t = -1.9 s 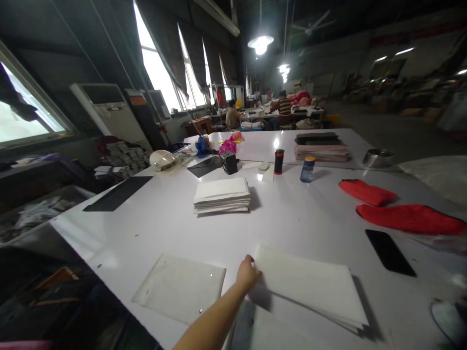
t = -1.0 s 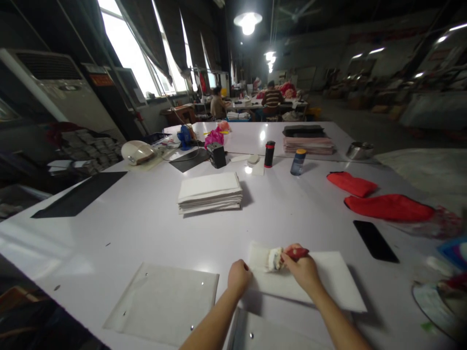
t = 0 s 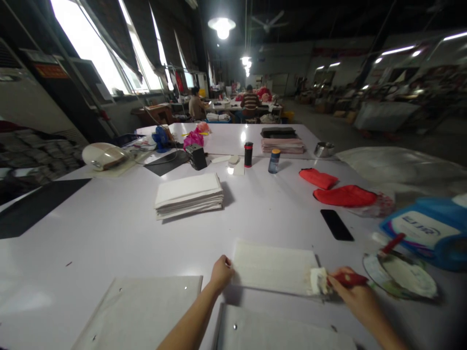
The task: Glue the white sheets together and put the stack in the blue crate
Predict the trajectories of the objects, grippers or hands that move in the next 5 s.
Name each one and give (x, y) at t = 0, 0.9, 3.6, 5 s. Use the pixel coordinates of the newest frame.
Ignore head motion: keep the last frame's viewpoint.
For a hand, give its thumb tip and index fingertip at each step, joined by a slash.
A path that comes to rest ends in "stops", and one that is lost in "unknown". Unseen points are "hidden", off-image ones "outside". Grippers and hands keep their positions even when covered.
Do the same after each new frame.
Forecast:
red-handled glue brush: (336, 280) hidden outside outside
white rectangular sheet: (276, 267) (276, 267) outside outside
left hand: (228, 273)/(230, 267) (232, 272)/(238, 271) (230, 338)/(219, 327) (229, 340)/(223, 326)

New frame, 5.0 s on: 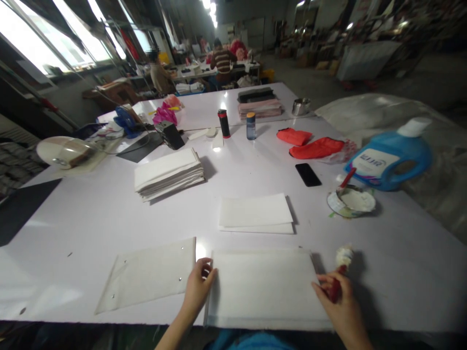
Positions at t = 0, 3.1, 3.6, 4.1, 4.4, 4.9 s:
red-handled glue brush: (339, 273) (337, 261) (318, 229) (301, 199) (228, 195) (283, 186)
left hand: (214, 268)/(210, 262) (273, 323)/(273, 276) (262, 310)/(263, 269) (217, 220)/(214, 214) (220, 218)/(219, 217) (221, 219)/(218, 218)
right hand: (315, 282)/(327, 277) (313, 284)/(316, 269) unknown

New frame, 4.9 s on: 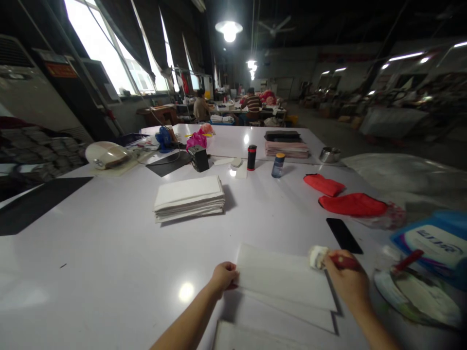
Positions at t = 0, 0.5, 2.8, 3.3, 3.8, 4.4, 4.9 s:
red-handled glue brush: (333, 261) (334, 291) hidden hidden outside outside outside
white rectangular sheet: (283, 277) (281, 276) outside outside outside outside outside
left hand: (239, 274)/(236, 272) (241, 279)/(238, 276) outside outside outside outside outside
right hand: (326, 259)/(330, 261) (327, 286)/(330, 289) unknown

